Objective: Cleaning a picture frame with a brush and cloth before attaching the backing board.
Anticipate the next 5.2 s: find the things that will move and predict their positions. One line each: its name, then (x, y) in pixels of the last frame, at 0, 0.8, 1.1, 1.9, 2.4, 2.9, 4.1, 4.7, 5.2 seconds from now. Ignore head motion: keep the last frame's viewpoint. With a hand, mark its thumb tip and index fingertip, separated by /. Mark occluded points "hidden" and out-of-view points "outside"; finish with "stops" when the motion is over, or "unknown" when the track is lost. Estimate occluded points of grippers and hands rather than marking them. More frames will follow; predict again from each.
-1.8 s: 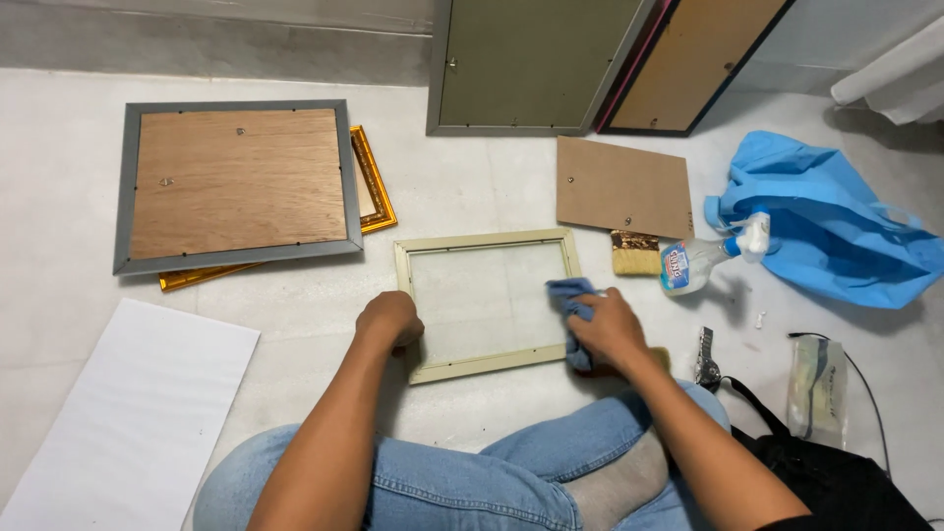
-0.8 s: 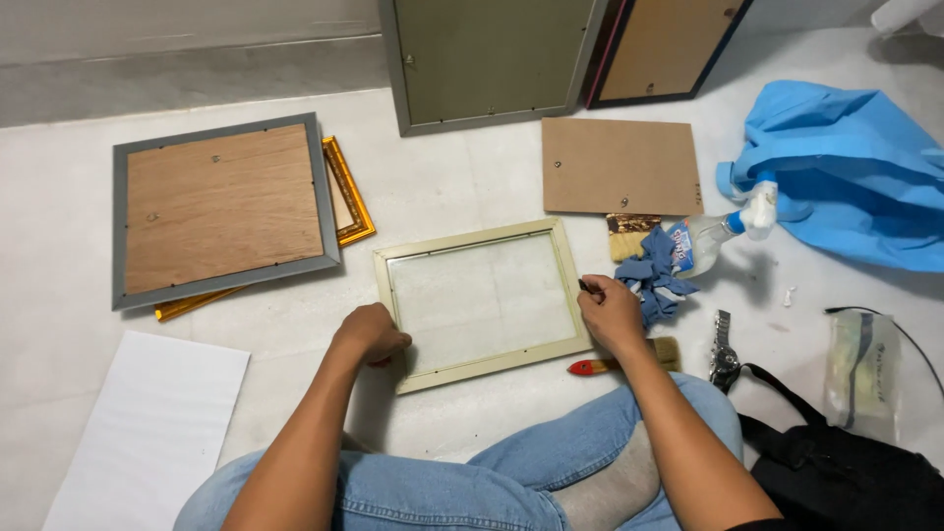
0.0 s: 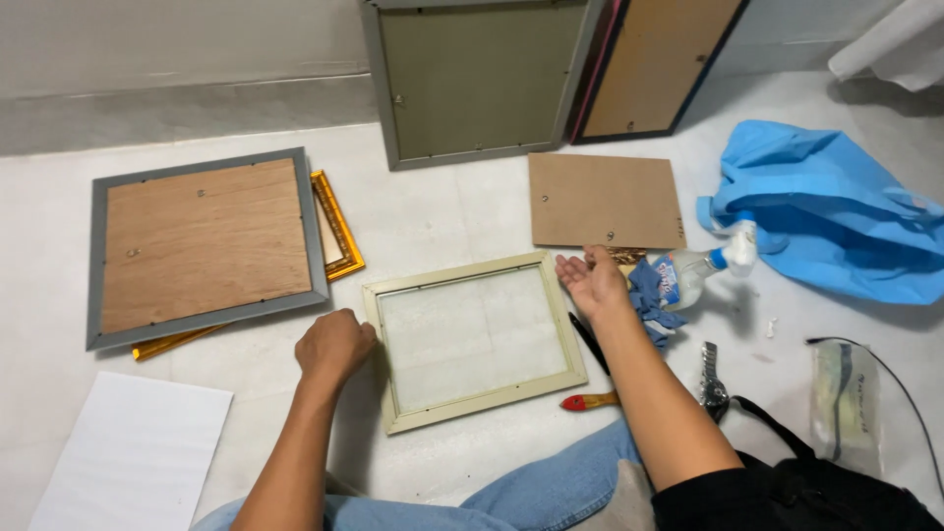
paintbrush with red-tipped handle: (602, 400) (602, 400) (602, 400) (558, 348) (390, 399) (441, 372) (548, 258) (550, 321) (534, 274)
left hand: (369, 330)/(355, 337) (384, 341)/(367, 343) (391, 340)/(367, 345) (386, 326)/(365, 330) (380, 324)/(362, 328) (380, 324)/(363, 328) (393, 323)/(371, 325) (391, 321)/(371, 323) (381, 321)/(370, 322)
right hand: (589, 246)/(586, 253) (543, 305)/(571, 274) (604, 320)/(611, 303) (554, 354)/(548, 348) (402, 388)/(402, 379) (452, 362)/(456, 360) (553, 265)/(552, 253) (546, 319)/(549, 318) (528, 280)/(528, 276)

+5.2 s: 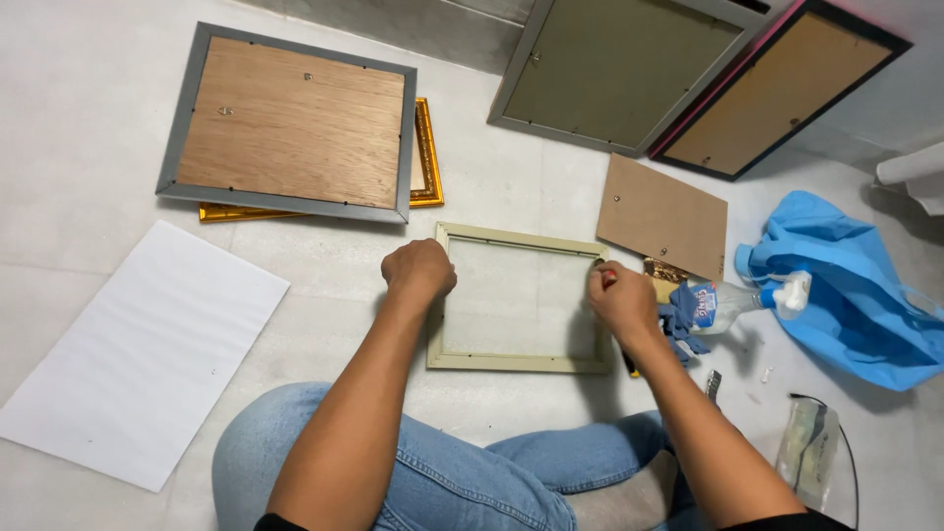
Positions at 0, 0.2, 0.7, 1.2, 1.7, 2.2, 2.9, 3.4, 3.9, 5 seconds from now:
paintbrush with red-tipped handle: (603, 274) (530, 266) (470, 269) (463, 350) (518, 332) (624, 316) (622, 269) (549, 275) (628, 292) (678, 373)
left hand: (446, 272)/(429, 271) (436, 269)/(426, 266) (428, 256)/(426, 256) (428, 264)/(424, 260) (434, 269)/(423, 265) (444, 274)/(425, 269) (445, 277)/(428, 273) (438, 282)/(425, 277) (432, 286)/(425, 281) (439, 293)/(426, 278)
right hand: (590, 279)/(588, 276) (540, 265)/(534, 259) (489, 257)/(483, 255) (481, 334)/(473, 331) (530, 323)/(520, 317) (616, 316)/(612, 307) (604, 271)/(603, 268) (555, 273)/(551, 268) (626, 289)/(622, 281) (631, 306)/(632, 300)

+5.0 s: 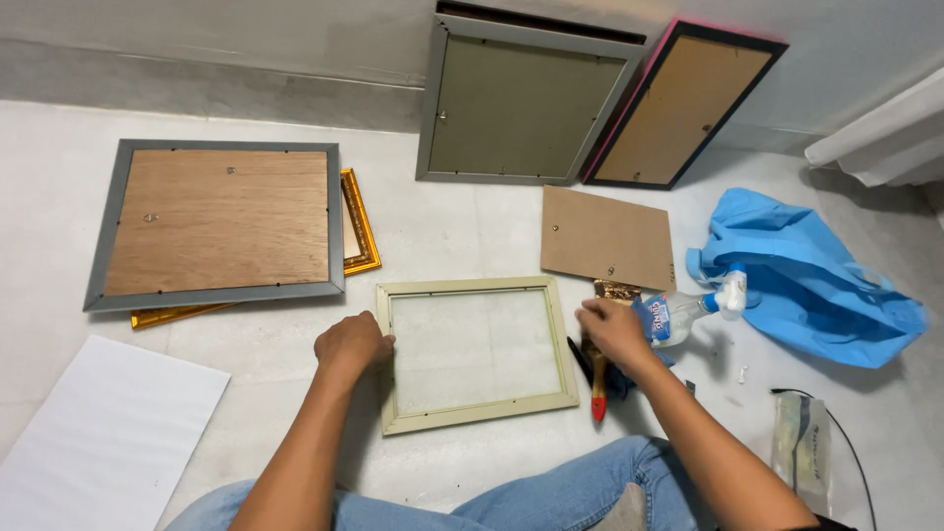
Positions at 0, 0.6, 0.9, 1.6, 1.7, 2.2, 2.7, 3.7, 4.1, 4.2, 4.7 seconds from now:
brown backing board: (608, 237) (618, 232) (590, 262) (459, 375) (470, 373) (471, 338) (456, 340) (442, 352) (444, 353) stops
left hand: (379, 346)/(367, 333) (390, 334)/(368, 326) (430, 321)/(410, 318) (380, 377)/(382, 363) (391, 379)/(391, 365) (384, 352)/(374, 345) (358, 344)/(348, 333) (343, 352)/(336, 345) stops
right hand: (578, 318)/(581, 311) (610, 249)/(608, 259) (578, 304)/(578, 315) (536, 347)/(543, 332) (528, 348)/(538, 329) (540, 343)/(542, 325) (518, 353)/(527, 329) (511, 362)/(510, 343) (509, 367)/(511, 348) (506, 366)/(510, 349) (508, 358)/(518, 345)

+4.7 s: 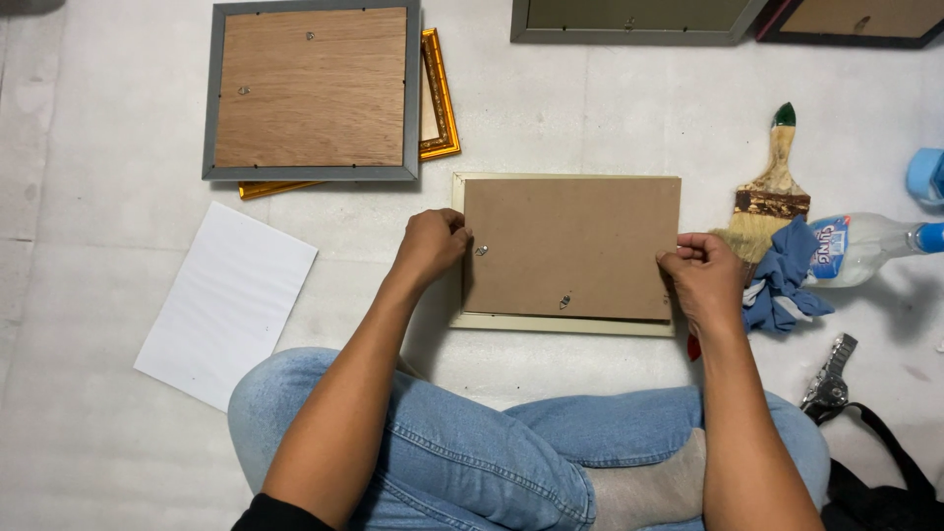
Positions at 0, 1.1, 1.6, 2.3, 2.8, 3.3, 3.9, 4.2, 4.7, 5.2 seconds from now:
brown backing board: (571, 248) (562, 251) (565, 249) (592, 246) (607, 244) (566, 248) stops
left hand: (465, 234)/(461, 224) (459, 245)/(443, 230) (463, 243)/(445, 230) (462, 243)/(444, 229) (463, 244)/(443, 230) (465, 243)/(444, 230) (465, 244)/(444, 228) (465, 249)/(442, 231) (466, 257)/(441, 236) (455, 242)/(439, 233)
right hand: (657, 259)/(677, 244) (661, 266)/(662, 251) (669, 262)/(669, 243) (687, 246)/(701, 223) (698, 247)/(722, 221) (651, 260)/(676, 236) (640, 265)/(665, 235) (633, 272)/(664, 237) (629, 270)/(662, 237) (649, 257)/(664, 239)

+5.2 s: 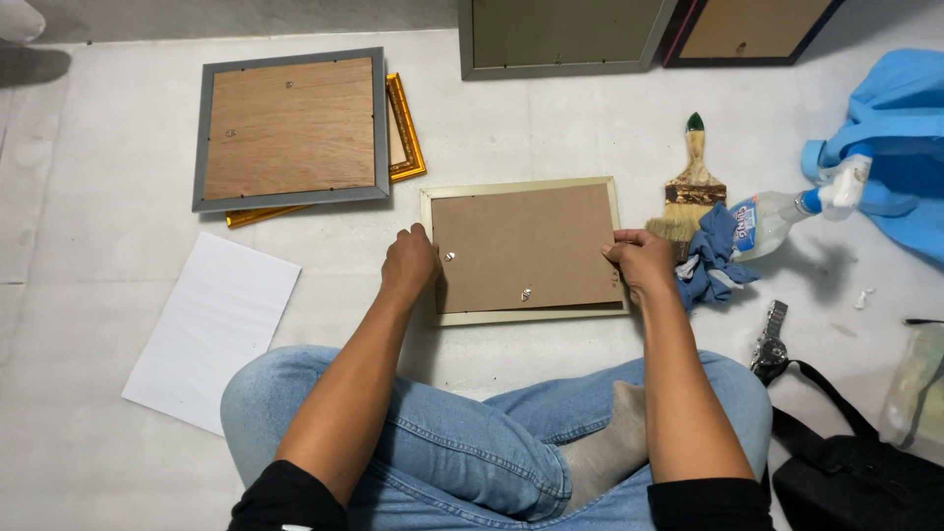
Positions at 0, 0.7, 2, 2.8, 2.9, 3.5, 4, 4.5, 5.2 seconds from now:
brown backing board: (525, 248) (525, 246) (529, 249) (526, 253) (529, 253) (636, 152) (665, 120) stops
left hand: (434, 248)/(419, 243) (430, 243)/(422, 238) (431, 225)/(425, 232) (430, 251)/(418, 234) (430, 253)/(419, 233) (421, 255)/(403, 224) (456, 198)/(460, 171) (462, 188)/(460, 185) (565, 198)/(561, 182)
right hand: (604, 250)/(616, 236) (611, 238)/(613, 234) (611, 231)/(609, 245) (606, 236)/(606, 251) (605, 235)/(606, 248) (733, 195)/(719, 207) (742, 186)/(728, 187) (732, 185)/(720, 193) (732, 186)/(719, 194)

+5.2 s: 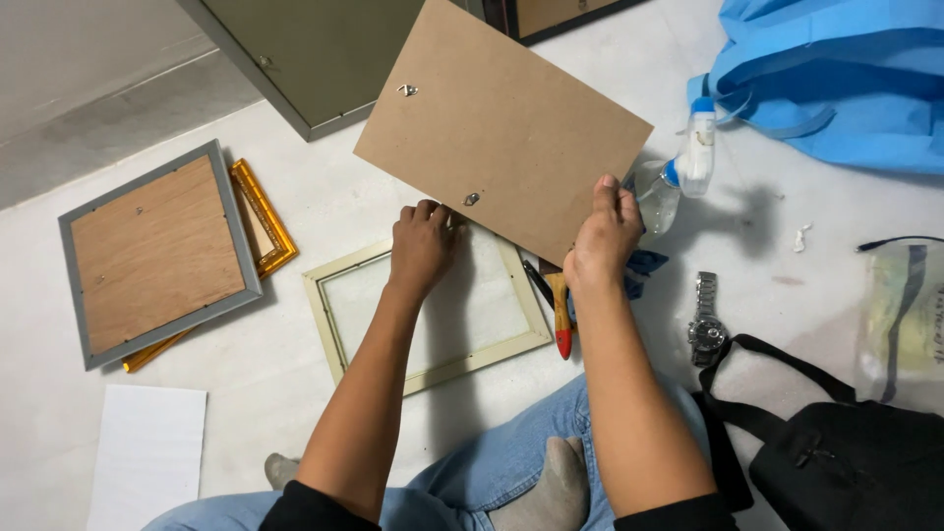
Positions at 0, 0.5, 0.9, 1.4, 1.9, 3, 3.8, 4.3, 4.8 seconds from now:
brown backing board: (503, 133) (491, 138) (493, 136) (506, 138) (517, 137) (515, 149) (507, 158) (506, 158) (500, 161)
left hand: (458, 232)/(450, 216) (458, 227)/(449, 225) (521, 275)/(487, 283) (544, 278)/(508, 287) (549, 288)/(513, 284) (528, 303)/(510, 306) (511, 268)/(491, 269) (508, 269)/(491, 271) (469, 401)/(464, 360)
right hand: (611, 171)/(602, 185) (601, 174)/(589, 188) (602, 172)/(591, 187) (611, 172)/(598, 188) (618, 172)/(606, 187) (612, 172)/(601, 192) (606, 177)/(595, 195) (605, 178)/(592, 197) (598, 182)/(587, 199)

